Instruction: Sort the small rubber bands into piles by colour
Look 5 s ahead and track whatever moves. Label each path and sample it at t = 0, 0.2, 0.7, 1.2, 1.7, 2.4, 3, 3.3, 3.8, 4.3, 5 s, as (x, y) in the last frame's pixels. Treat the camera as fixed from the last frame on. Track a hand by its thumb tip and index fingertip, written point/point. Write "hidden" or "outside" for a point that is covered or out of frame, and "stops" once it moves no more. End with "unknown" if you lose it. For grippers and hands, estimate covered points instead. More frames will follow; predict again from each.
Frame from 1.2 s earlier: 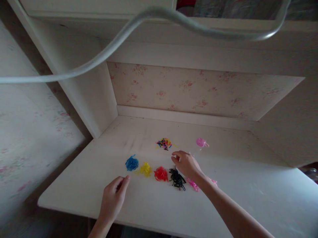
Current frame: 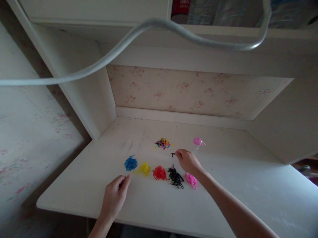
black rubber band: (173, 154) (172, 152) (168, 158) (167, 163) (176, 164) hidden hidden hidden hidden hidden hidden
black rubber band: hidden hidden (166, 159) (165, 163) (161, 171) (172, 179) (178, 168) hidden hidden hidden hidden
red rubber band: hidden hidden hidden hidden hidden hidden hidden hidden hidden (164, 146) (162, 164)
left hand: (130, 178)/(124, 190) (140, 174)/(140, 182) (167, 162)/(167, 161) (167, 165)/(167, 164) (163, 173)/(163, 173) (171, 179)/(173, 179) (177, 171)/(178, 174) (149, 175)/(149, 173) (132, 180)/(132, 178) (130, 182)/(131, 179) (132, 183)/(133, 180)
right hand: (178, 152)/(176, 157) (176, 150)/(175, 155) (174, 156)/(172, 164) (172, 162)/(170, 169) (183, 165)/(180, 168) (192, 187)/(187, 187) (201, 205)/(194, 200) (201, 205)/(195, 202) (173, 161)/(173, 164) (165, 148)/(166, 150) (167, 165)/(165, 168)

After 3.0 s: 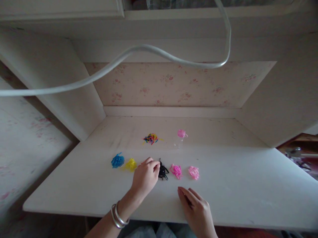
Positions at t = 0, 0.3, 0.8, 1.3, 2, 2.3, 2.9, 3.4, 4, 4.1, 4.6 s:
red rubber band: hidden hidden hidden (151, 141) (146, 159) (146, 165) hidden hidden hidden hidden hidden
pink rubber band: hidden hidden hidden hidden hidden hidden hidden hidden (141, 140) (140, 139) (181, 163)
left hand: (158, 164)/(161, 167) (131, 170)/(132, 169) (114, 176)/(116, 175) (112, 179)/(116, 176) (115, 179)/(117, 177) (116, 179)/(118, 177) (117, 177)/(119, 176) (140, 144)/(141, 142) (140, 141)/(140, 142) (139, 140)/(139, 142) (181, 160)/(180, 162)
right hand: (180, 193)/(176, 190) (180, 193)/(177, 191) (156, 155)/(157, 158) (152, 143)/(153, 145) (150, 159)/(149, 162) (149, 165)/(149, 169) (182, 178)/(183, 176) (198, 184)/(198, 183) (200, 181)/(198, 183) stops

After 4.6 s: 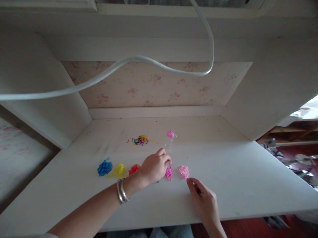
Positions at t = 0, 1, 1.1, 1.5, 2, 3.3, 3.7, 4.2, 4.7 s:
pink rubber band: hidden hidden hidden hidden (139, 144) (166, 167) (167, 171) hidden hidden
left hand: (170, 162)/(170, 163) (84, 188)/(84, 187) (85, 187)/(86, 187) (91, 189)/(93, 187) (92, 192)/(94, 188) (94, 192)/(94, 189) (95, 192)/(95, 189) (97, 191)/(96, 189) (98, 191)/(97, 189)
right hand: (189, 181)/(187, 183) (186, 184)/(186, 184) (185, 182)/(186, 183) (148, 156)/(148, 157) (137, 145)/(139, 146) (167, 169)/(166, 166) (169, 174)/(168, 170) (174, 193)/(172, 189) (163, 188)/(160, 187)

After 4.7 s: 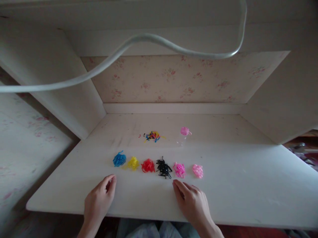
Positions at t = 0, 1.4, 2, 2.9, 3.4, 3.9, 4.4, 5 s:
blue rubber band: hidden hidden hidden (149, 142) (114, 161) (119, 154) hidden hidden
left hand: (114, 180)/(113, 178) (156, 146)/(155, 145) (155, 142)/(156, 142) (149, 144)/(149, 145) (113, 161)/(114, 162) (119, 161)/(123, 159) (121, 162)/(126, 162) (120, 172)/(122, 173)
right hand: (177, 185)/(173, 184) (190, 191)/(187, 187) stops

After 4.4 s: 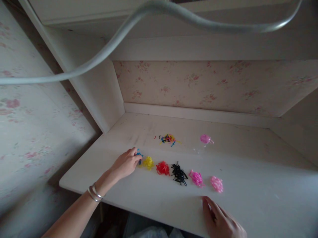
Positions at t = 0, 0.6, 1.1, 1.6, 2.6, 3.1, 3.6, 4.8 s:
blue rubber band: (173, 144) (173, 144) (173, 144) (173, 144) (174, 144) (163, 148) (137, 153) hidden
left hand: (138, 159)/(142, 160) (137, 169)/(138, 170) (144, 169)/(145, 171) (141, 170)/(143, 171) (126, 173)/(129, 171) (127, 174)/(129, 172) (127, 173)/(129, 172) (143, 168)/(144, 166)
right hand: (208, 209)/(204, 200) (208, 208)/(205, 200) (210, 210)/(204, 200) (207, 206)/(205, 200) (175, 145)/(175, 147) (165, 148)/(166, 151) (141, 154)/(141, 159) (218, 199)/(216, 197)

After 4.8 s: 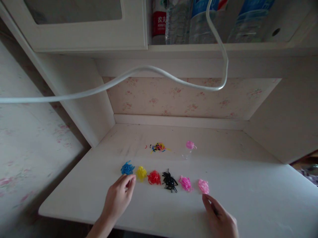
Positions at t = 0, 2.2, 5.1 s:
left hand: (134, 179)/(136, 178) (161, 148)/(162, 151) (144, 151)/(145, 153)
right hand: (205, 201)/(204, 199) (202, 202)/(199, 199) (194, 187)/(192, 191)

